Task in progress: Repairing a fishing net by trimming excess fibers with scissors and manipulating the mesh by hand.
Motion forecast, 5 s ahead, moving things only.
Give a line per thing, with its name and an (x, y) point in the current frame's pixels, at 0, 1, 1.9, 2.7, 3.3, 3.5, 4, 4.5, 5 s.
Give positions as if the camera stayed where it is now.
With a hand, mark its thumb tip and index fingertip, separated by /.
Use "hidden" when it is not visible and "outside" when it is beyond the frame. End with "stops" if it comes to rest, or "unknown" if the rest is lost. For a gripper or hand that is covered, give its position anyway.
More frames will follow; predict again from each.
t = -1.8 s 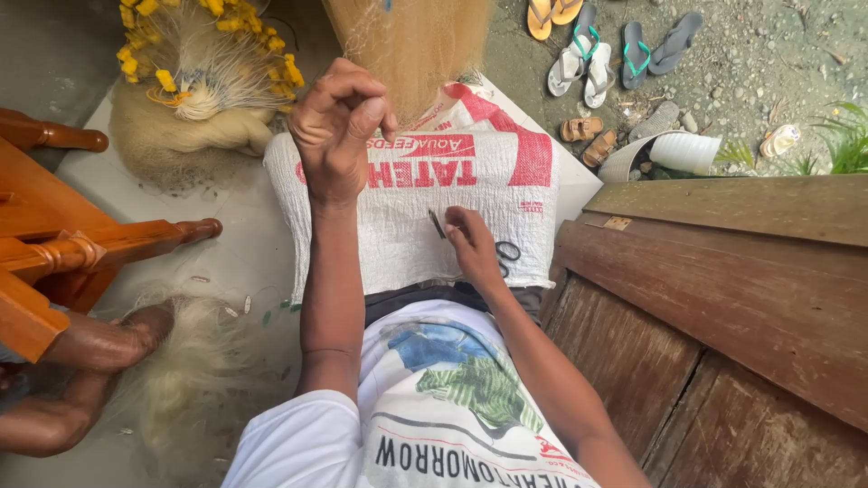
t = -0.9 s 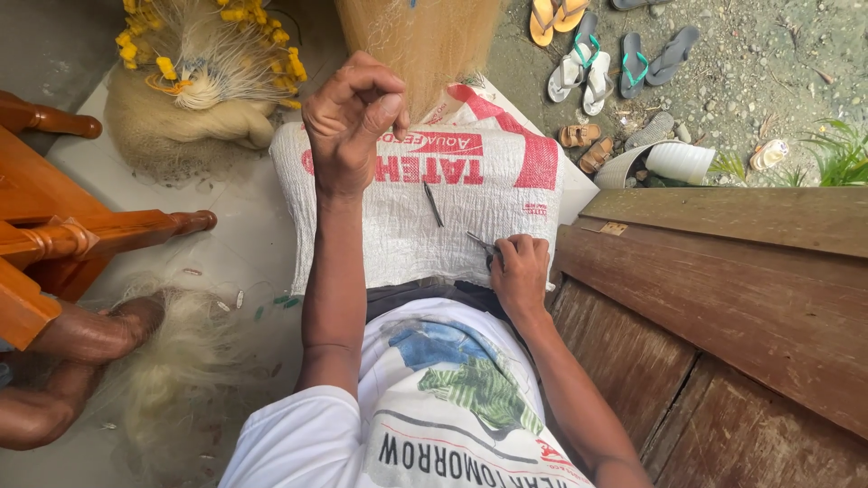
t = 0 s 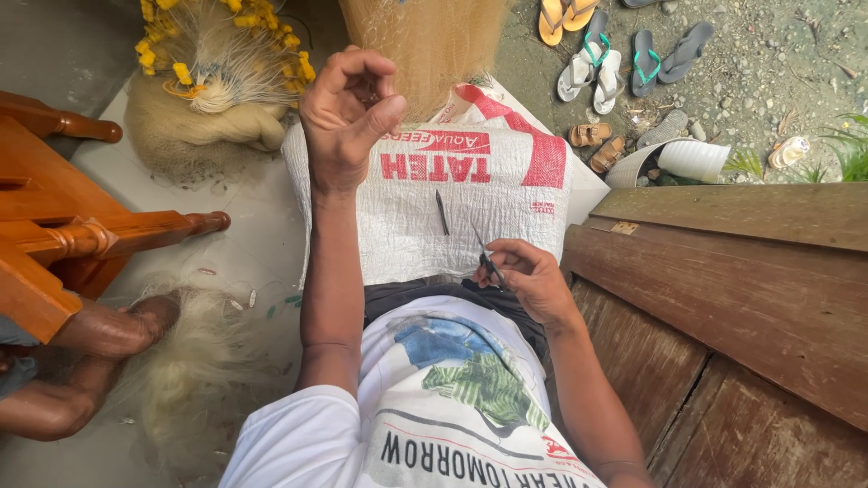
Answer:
black-handled scissors: (487, 260) (462, 259) (387, 162) (380, 158) (384, 154) (384, 152) (384, 149) (427, 183) (412, 177)
tan fishing net: (425, 52) (430, 55) (402, 44) (396, 49) (396, 50) (396, 51) (389, 48) (395, 37) (401, 38)
left hand: (402, 99)/(390, 72) (376, 86)/(374, 84) (372, 93)/(378, 92) (369, 97)/(376, 100) (373, 100)/(380, 99) (375, 99)/(382, 99) (374, 96)/(381, 98) (384, 80)/(385, 75) (388, 67)/(389, 64)
right hand: (494, 276)/(486, 249) (463, 292)/(450, 252) (389, 198)/(379, 151) (384, 193)/(374, 147) (389, 187)/(380, 140) (393, 188)/(377, 138) (385, 181)/(380, 140) (429, 212)/(423, 176) (414, 209)/(408, 168)

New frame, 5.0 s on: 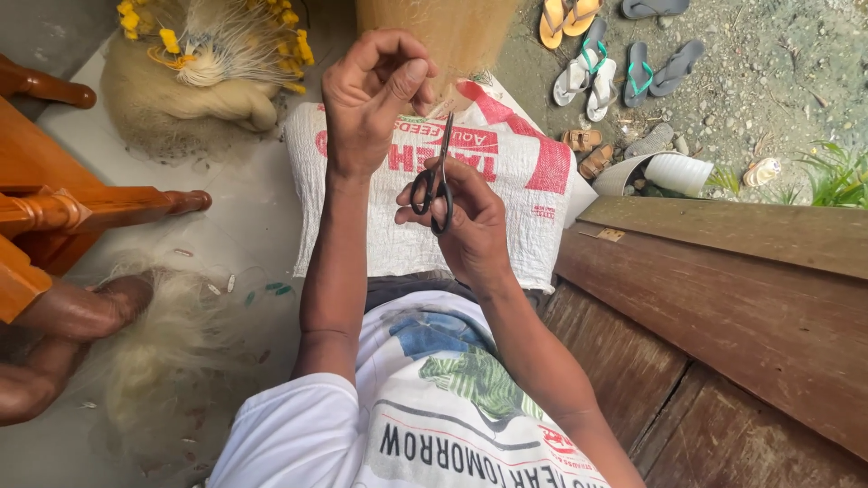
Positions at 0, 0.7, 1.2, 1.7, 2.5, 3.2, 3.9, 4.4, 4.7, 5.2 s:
black-handled scissors: (439, 176) (436, 155) (421, 147) (425, 142) (470, 221) (500, 229) (514, 251) stops
black netting needle: (445, 208) (445, 208) (445, 208) (445, 208) (445, 208) (445, 208) (462, 231) (483, 47) (612, 137) (578, 201)
tan fishing net: (441, 34) (459, 30) (455, 25) (450, 28) (439, 27) (442, 10) outside outside outside outside
left hand: (425, 62)/(425, 59) (428, 56)/(424, 57) (431, 71)/(430, 68) (432, 74)/(431, 77) (390, 53)/(388, 53) (457, 94)/(482, 91) (437, 8)/outside (357, 67)/(349, 79) (336, 78)/(336, 79) (361, 26)/(371, 73)
right hand: (436, 208)/(431, 166) (440, 183)/(425, 143) (424, 175)/(410, 134) (425, 167)/(411, 123) (457, 232)/(458, 197) (497, 227)/(500, 220) (453, 242)/(449, 239) (416, 42)/outside (586, 82)/(593, 82) (560, 123)/(566, 125)

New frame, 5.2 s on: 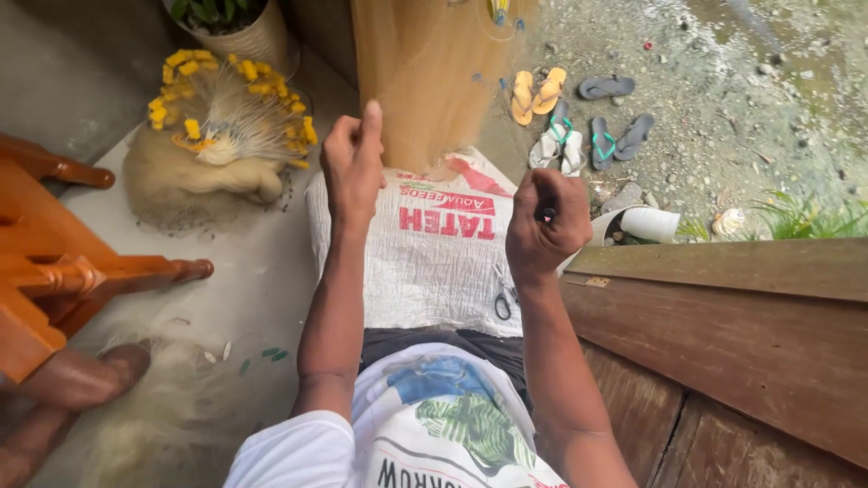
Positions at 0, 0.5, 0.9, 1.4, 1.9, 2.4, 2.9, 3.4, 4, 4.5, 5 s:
black netting needle: (547, 213) (532, 208) (550, 193) (557, 188) (562, 180) (569, 160) (557, 149) (510, 100) (486, 115) (480, 121) (470, 158)
tan fishing net: (434, 79) (448, 108) (452, 109) (439, 110) (436, 106) (443, 106) (439, 94) (429, 90) (424, 96) (423, 108) (414, 106)
left hand: (372, 105)/(378, 140) (366, 123)/(367, 66) (419, 111)/(389, 105) (432, 136)/(403, 124) (454, 144)/(468, 133) (456, 146)/(461, 148) (452, 132)/(457, 132) (446, 132)/(450, 129) (419, 139)/(430, 143) (429, 147)/(416, 150) (428, 157)/(412, 157)
right hand: (531, 168)/(535, 169) (512, 174)/(512, 177) (523, 165)/(523, 167) (529, 161)/(534, 163) (531, 159)/(538, 159) (535, 149)/(541, 149) (533, 141)/(537, 133) (472, 114)/(472, 120) (460, 132)/(456, 136) (451, 135)/(448, 138) (473, 171)/(472, 173)

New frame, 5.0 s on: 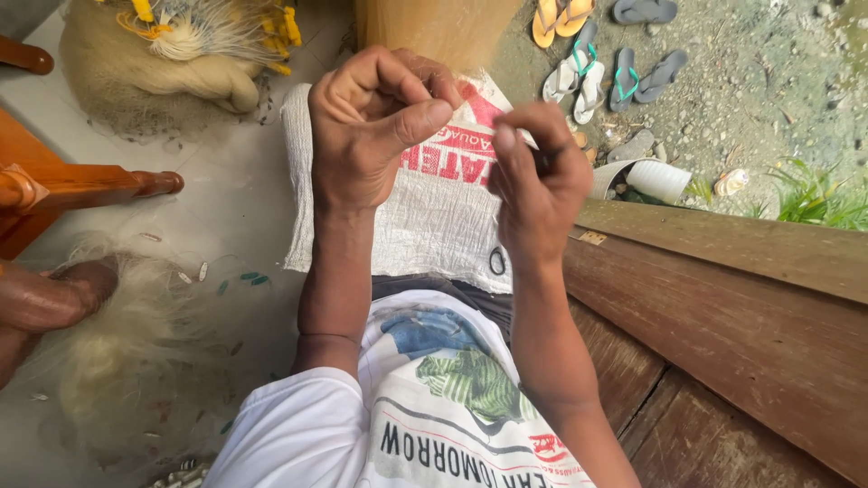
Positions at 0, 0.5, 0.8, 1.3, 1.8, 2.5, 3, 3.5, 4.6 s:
black-handled scissors: (498, 259) (505, 252) (504, 248) (510, 252) (523, 219) (486, 132) (489, 128) (491, 129) (468, 261)
tan fishing net: (437, 30) (437, 39) (441, 39) outside outside outside outside outside outside
left hand: (448, 109)/(426, 106) (444, 121)/(415, 118) (437, 116)/(382, 113) (408, 84)/(355, 87) (434, 95)/(378, 99) (444, 105)/(390, 102) (446, 108)/(391, 105) (449, 109)/(393, 105) (436, 91)/(374, 77)
right hand: (503, 132)/(500, 132) (498, 268)/(506, 259) (502, 264)/(515, 248) (513, 272)/(519, 248) (515, 242)/(528, 205) (468, 136)/(494, 94) (491, 130)/(496, 91) (496, 127)/(497, 88) (472, 229)/(479, 219)

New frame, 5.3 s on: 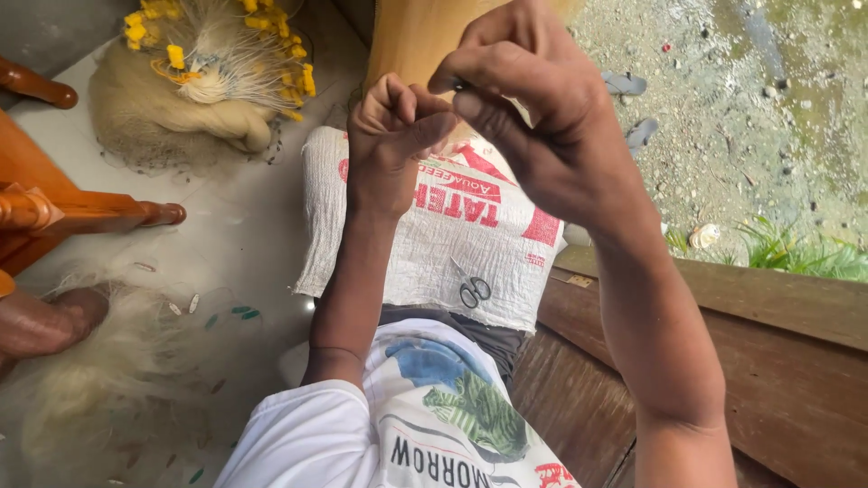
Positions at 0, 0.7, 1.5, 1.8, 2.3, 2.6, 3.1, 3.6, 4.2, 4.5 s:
black netting needle: (461, 87) (556, 81) hidden hidden (557, 59) (579, 79) (562, 104) (588, 219) (645, 278) (649, 288)
tan fishing net: (427, 38) (452, 53) (443, 27) (422, 55) (463, 29) (468, 39) (469, 44) (465, 51) (463, 65) (466, 74)
left hand: (451, 122)/(403, 122) (449, 118)/(400, 121) (472, 113)/(425, 113) (461, 120)/(413, 116) (464, 130)/(414, 124) (465, 135)/(416, 126) (465, 135)/(416, 127) (460, 129)/(416, 116) (460, 138)/(413, 124) (458, 140)/(414, 126)
right hand: (453, 95)/(440, 78) (553, 56)/(536, 54) outside outside (565, 45)/(539, 61) (592, 70)/(565, 86) (572, 99)/(546, 113) (599, 219)/(581, 216) (644, 284)/(631, 279) (648, 289)/(633, 287)

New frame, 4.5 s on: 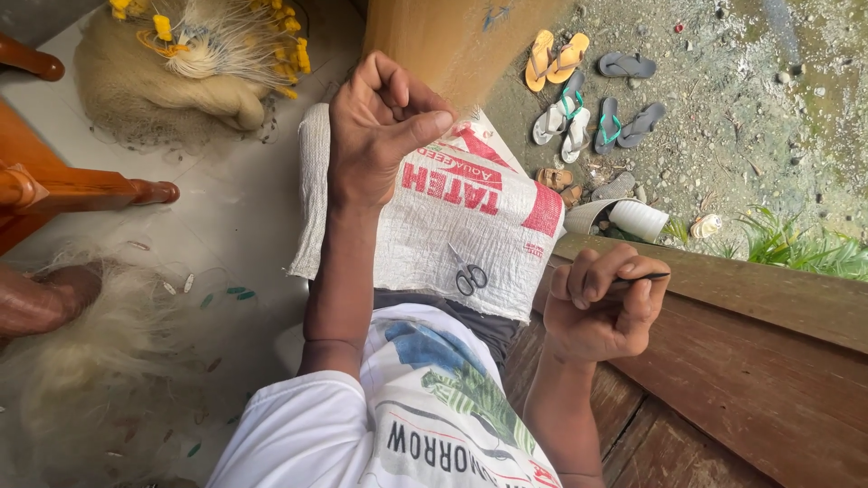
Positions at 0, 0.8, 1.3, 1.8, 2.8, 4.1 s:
black netting needle: (640, 279) (465, 117) (474, 128) (378, 271) (468, 211) (532, 284)
left hand: (446, 119)/(399, 104) (442, 125)/(389, 112) (449, 128)/(399, 107) (441, 127)/(393, 101) (432, 127)/(383, 104) (414, 124)/(356, 103)
right hand: (640, 280)/(624, 278) (474, 125)/(461, 99) (481, 134)/(486, 97) (378, 291)/(357, 294) (487, 216)/(502, 181) (507, 280)/(503, 270)

